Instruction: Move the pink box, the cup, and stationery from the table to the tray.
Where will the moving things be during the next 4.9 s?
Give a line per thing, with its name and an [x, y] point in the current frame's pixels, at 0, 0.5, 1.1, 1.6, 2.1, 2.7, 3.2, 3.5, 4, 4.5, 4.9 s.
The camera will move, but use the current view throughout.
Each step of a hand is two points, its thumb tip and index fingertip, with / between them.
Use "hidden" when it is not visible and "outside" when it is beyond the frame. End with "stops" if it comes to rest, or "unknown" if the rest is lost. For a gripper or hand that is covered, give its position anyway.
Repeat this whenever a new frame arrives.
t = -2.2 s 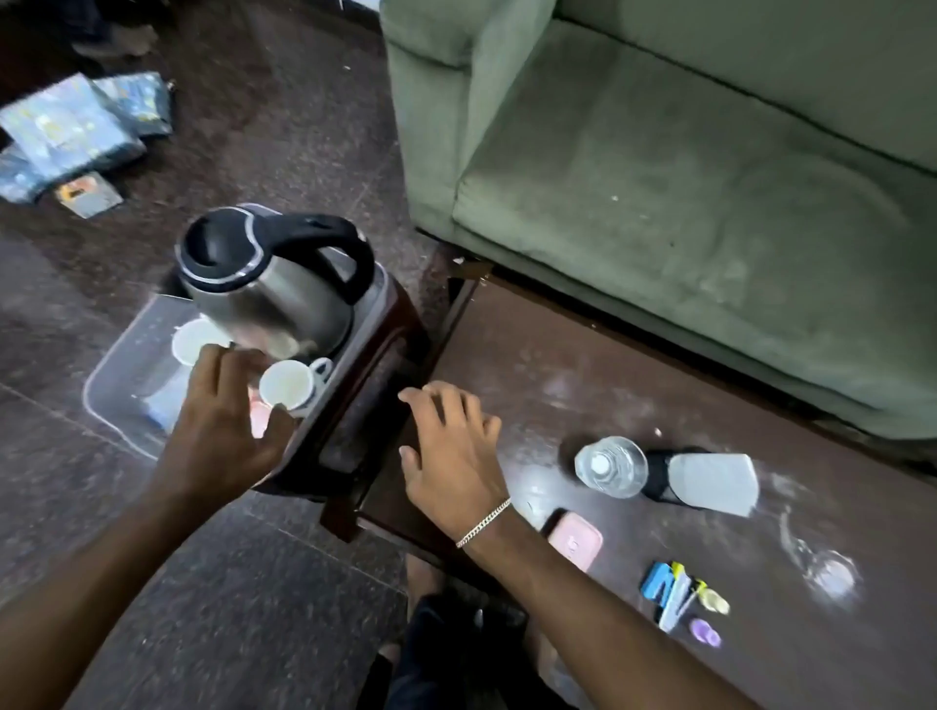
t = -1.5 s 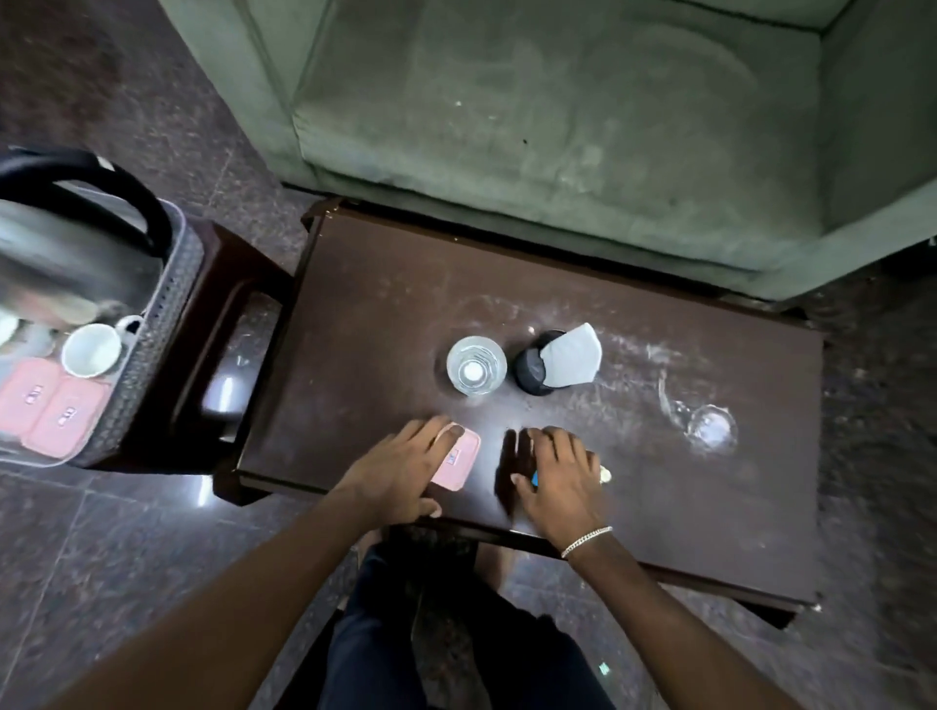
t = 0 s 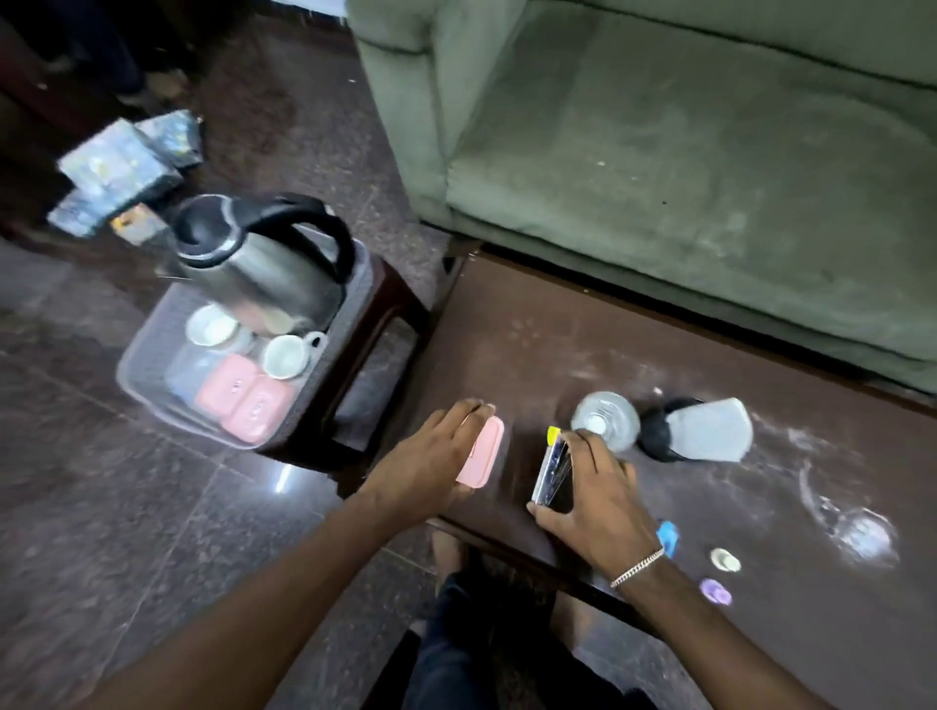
small pink box: [480, 451] [212, 391] [167, 366] [181, 370] [183, 363] [183, 357] [165, 363] stops
bunch of white and yellow pens: [550, 467] [266, 385] [201, 401] [228, 401] [229, 404] [233, 406] [242, 406] stops
small blue stapler: [668, 539] [668, 539] [668, 539] [668, 539] [668, 539] [668, 539] [668, 539] [668, 539] [668, 539] [673, 540] [649, 519]
small cream pin-shaped piece: [725, 559] [725, 559] [725, 559] [725, 559] [725, 559] [725, 559] [725, 559] [725, 559] [719, 559] [714, 558] [706, 541]
left hand: [469, 490]/[490, 406] [220, 434]/[216, 345] [166, 404]/[167, 330] [165, 387]/[179, 328] [193, 370]/[175, 335] [189, 377]/[164, 339] [225, 355]/[201, 324] [396, 405]/[388, 360] [624, 520]/[633, 470] [682, 559]/[665, 509] [646, 527]/[632, 501]
right hand: [533, 510]/[559, 439] [273, 442]/[294, 363] [184, 443]/[244, 394] [204, 448]/[262, 389] [196, 447]/[261, 382] [200, 443]/[254, 378] [285, 425]/[320, 365] [446, 453]/[476, 403] [668, 537]/[692, 513] [715, 573]/[720, 558] [711, 550]/[709, 533]

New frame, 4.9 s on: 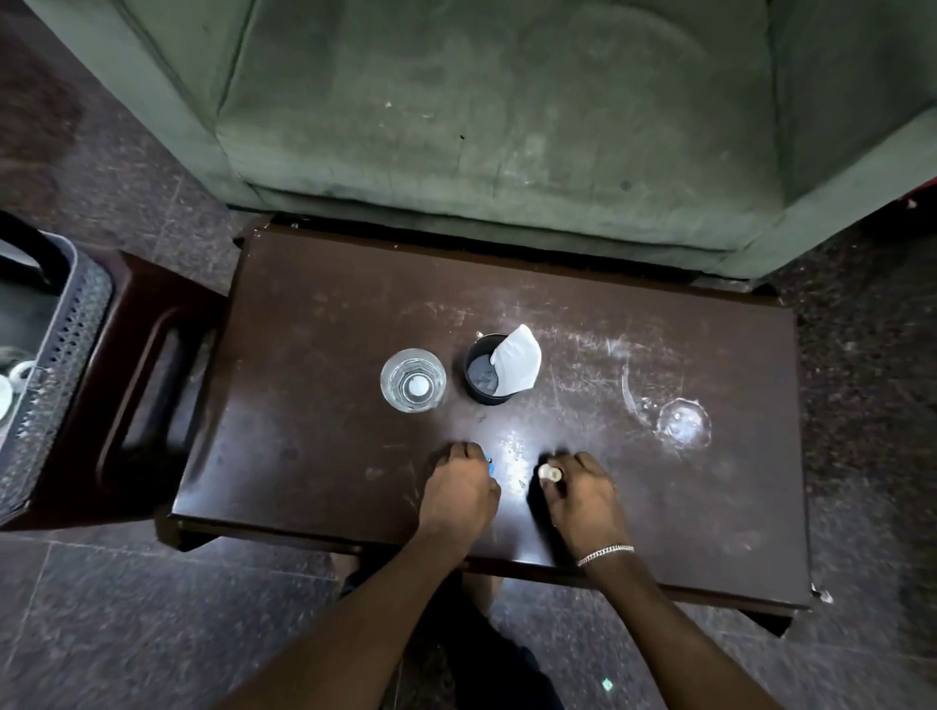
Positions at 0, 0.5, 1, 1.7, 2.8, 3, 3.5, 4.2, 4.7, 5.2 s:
small blue stapler: [490, 468] [352, 446] [23, 439] outside outside stops
small cream pin-shaped piece: [549, 473] [394, 453] [56, 438] outside outside stops
small purple pin-shaped piece: [565, 516] [565, 516] [565, 516] [565, 516] [565, 516] [565, 516] [561, 515] [554, 513] [388, 458] [65, 435]
left hand: [489, 477]/[475, 455] [354, 454]/[339, 440] [20, 454]/outside outside outside [166, 448]/[160, 379] [470, 489]/[476, 434] [540, 524]/[555, 484] [375, 466]/[379, 432] [12, 443]/[30, 428]
right hand: [549, 482]/[547, 466] [394, 463]/[393, 450] [55, 450]/[51, 433] outside [46, 442]/[57, 387] [200, 444]/[215, 391] [484, 490]/[505, 450] [551, 516]/[551, 506] [380, 466]/[372, 453] [17, 450]/[4, 433]

